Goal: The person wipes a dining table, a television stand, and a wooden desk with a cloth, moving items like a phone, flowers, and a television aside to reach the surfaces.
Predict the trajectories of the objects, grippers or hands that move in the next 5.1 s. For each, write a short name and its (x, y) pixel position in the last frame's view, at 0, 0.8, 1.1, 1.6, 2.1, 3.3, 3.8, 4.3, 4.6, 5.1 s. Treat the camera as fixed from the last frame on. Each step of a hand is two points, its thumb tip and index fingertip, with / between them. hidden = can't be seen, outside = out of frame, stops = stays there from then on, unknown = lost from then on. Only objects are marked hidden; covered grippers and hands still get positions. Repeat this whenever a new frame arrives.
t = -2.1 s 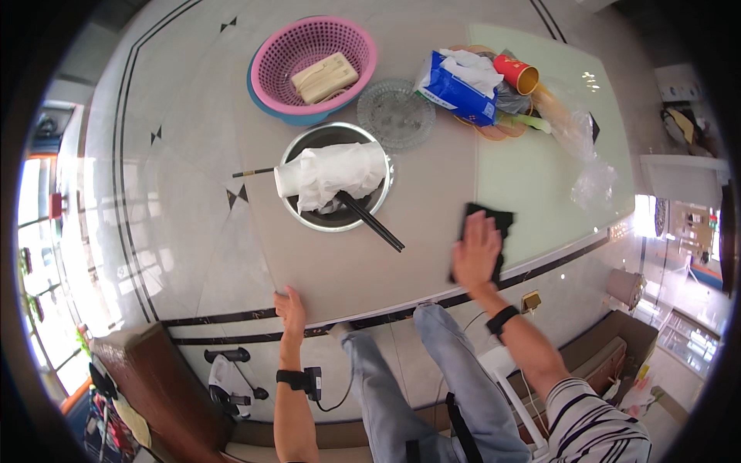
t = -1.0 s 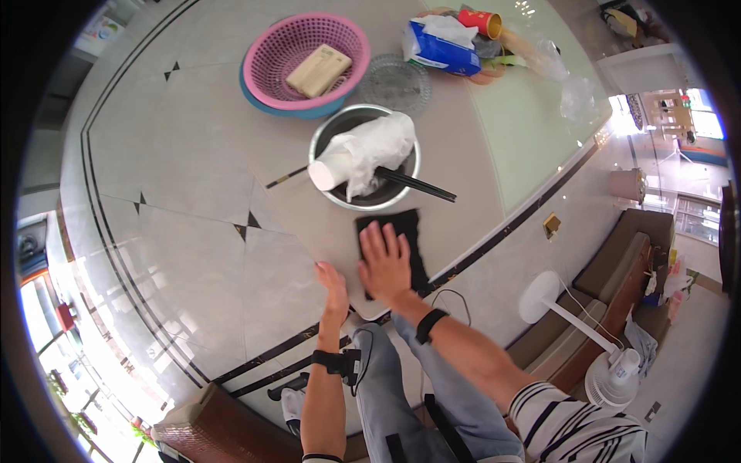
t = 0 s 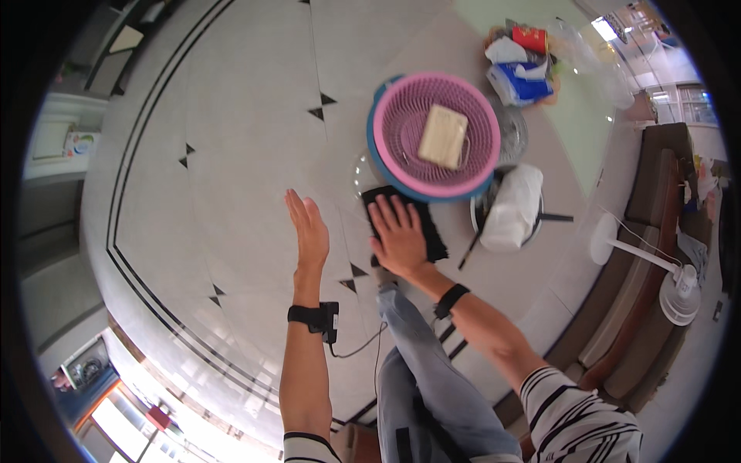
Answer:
black cleaning cloth: (404, 225) (344, 150) (346, 160) (345, 152) (379, 97) (460, 21) (465, 23) (507, 19) (490, 17) outside
left hand: (306, 196)/(288, 190) (287, 156)/(324, 185) (291, 152)/(318, 190) (355, 71)/(361, 59) (378, 48)/(416, 49) outside outside outside outside outside
right hand: (374, 238)/(374, 206) (324, 144)/(345, 118) (318, 155)/(348, 128) (322, 147)/(354, 125) (355, 81)/(390, 80) (457, 8)/(480, 17) (463, 17)/(485, 29) (503, 13)/(522, 26) (489, 16)/(507, 30) outside

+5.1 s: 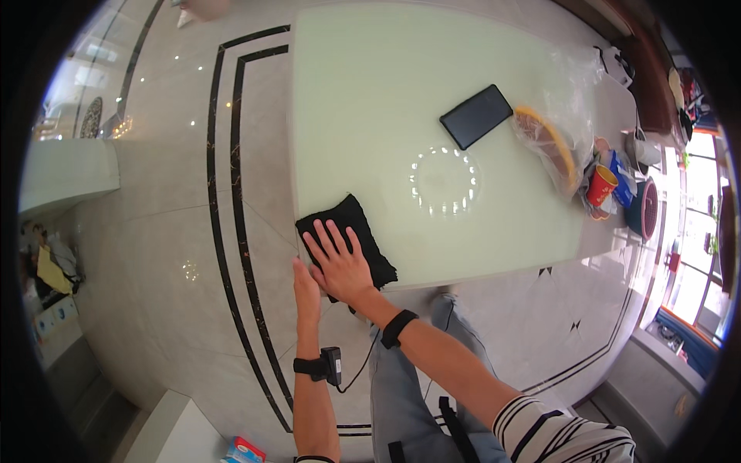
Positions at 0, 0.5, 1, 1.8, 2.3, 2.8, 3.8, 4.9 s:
black cleaning cloth: (345, 245) (520, 212) (318, 244) (435, 235) (411, 232) (322, 140) (337, 118) (340, 122)
left hand: (289, 264)/(289, 260) (279, 261)/(289, 258) (265, 245)/(298, 252) (272, 184)/(285, 194) (278, 98)/(265, 88) (301, 40)/(292, 21) (323, 19)/(318, 27) (393, 5)/(383, 26)
right hand: (313, 267)/(307, 234) (501, 198)/(522, 180) (292, 260)/(289, 227) (417, 216)/(449, 202) (395, 215)/(426, 200) (293, 132)/(321, 106) (317, 102)/(351, 90) (340, 105)/(373, 115)

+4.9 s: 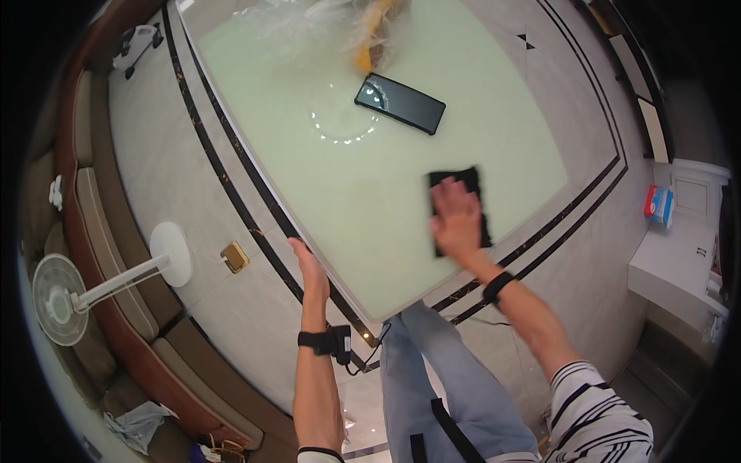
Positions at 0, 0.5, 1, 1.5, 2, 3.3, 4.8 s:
black cleaning cloth: (457, 211) (379, 197) (471, 246) (326, 173) (376, 202) (298, 89) outside
left hand: (290, 241)/(306, 236) (291, 228)/(318, 219) (272, 162)/(251, 148) (266, 151)/(263, 139) (255, 155)/(258, 134) (185, 46)/(202, 23) outside/(195, 1)
right hand: (436, 219)/(437, 188) (352, 204)/(359, 170) (454, 233)/(479, 215) (296, 178)/(309, 147) (365, 184)/(397, 173) (283, 89)/(311, 70) outside

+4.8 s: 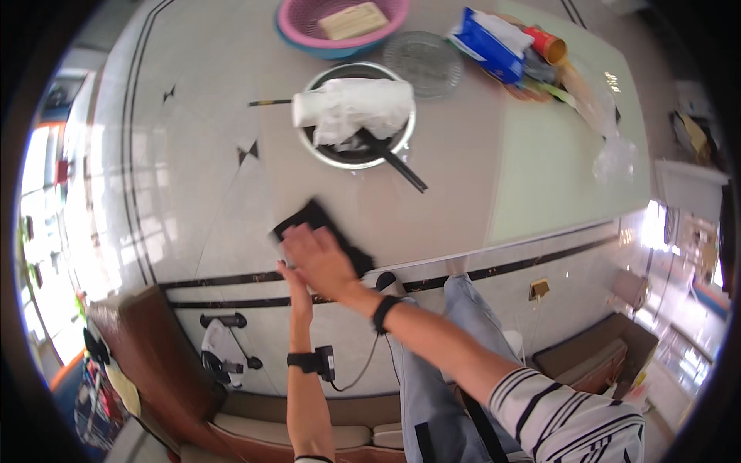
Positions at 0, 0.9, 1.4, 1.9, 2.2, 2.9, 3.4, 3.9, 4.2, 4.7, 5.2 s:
black cleaning cloth: (321, 243) (531, 166) (445, 213) (496, 143) (438, 153) (489, 129) (430, 208) (579, 191) (606, 188) (571, 197) (623, 190)
left hand: (271, 275)/(271, 265) (444, 247)/(408, 235) (420, 261)/(379, 259) (431, 270)/(397, 255) (427, 274)/(392, 259) (428, 273)/(394, 258) (428, 274)/(392, 262) (505, 243)/(483, 221) (504, 239)/(483, 219) (573, 230)/(564, 209) (595, 208)/(586, 189)
right hand: (298, 270)/(288, 238) (512, 159)/(525, 136) (427, 236)/(417, 204) (476, 141)/(483, 114) (405, 160)/(402, 129) (464, 119)/(466, 93) (406, 227)/(394, 197) (563, 185)/(565, 165) (595, 179)/(606, 166) (560, 212)/(557, 187) (615, 193)/(616, 175)

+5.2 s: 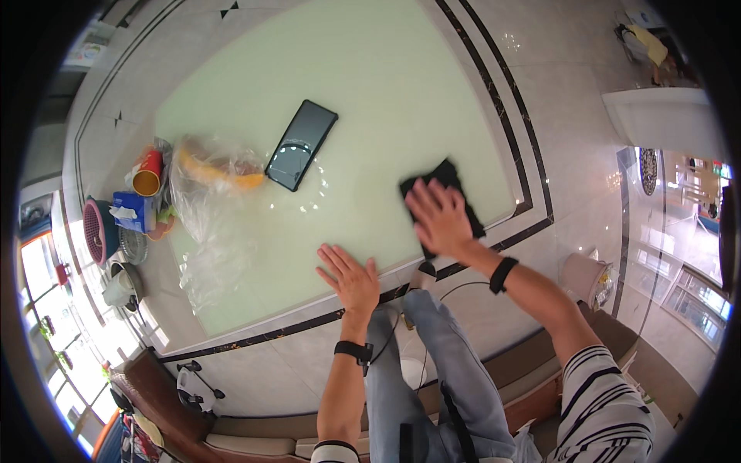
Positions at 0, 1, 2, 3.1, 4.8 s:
black cleaning cloth: (441, 208) (448, 225) (429, 109) (287, 27) (312, 39)
left hand: (372, 258)/(334, 245) (387, 272)/(373, 295) (438, 243)/(449, 267) (424, 39)/(437, 82) (425, 36)/(454, 59)
right hand: (421, 220)/(414, 191) (452, 254)/(424, 246) (436, 132)/(403, 123) (313, 41)/(284, 52) (340, 41)/(328, 63)

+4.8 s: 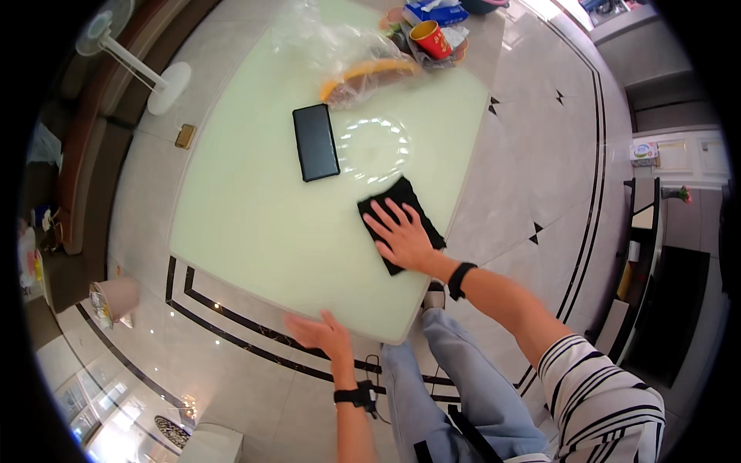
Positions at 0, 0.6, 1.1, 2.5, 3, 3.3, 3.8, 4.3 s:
black cleaning cloth: (401, 226) (436, 138) (370, 292) (479, 39) (463, 63) (487, 73) (404, 252) (417, 194)
left hand: (333, 307)/(295, 305) (334, 327)/(340, 329) (358, 347)/(353, 346) (462, 131)/(437, 133) (459, 144)/(430, 154) (458, 145)/(426, 155) (369, 327)/(370, 324) (375, 336)/(377, 319)
right hand: (379, 242)/(367, 215) (417, 141)/(416, 115) (369, 321)/(342, 311) (467, 46)/(458, 29) (452, 72)/(443, 60) (480, 85)/(470, 64) (411, 280)/(384, 274) (407, 213)/(388, 190)

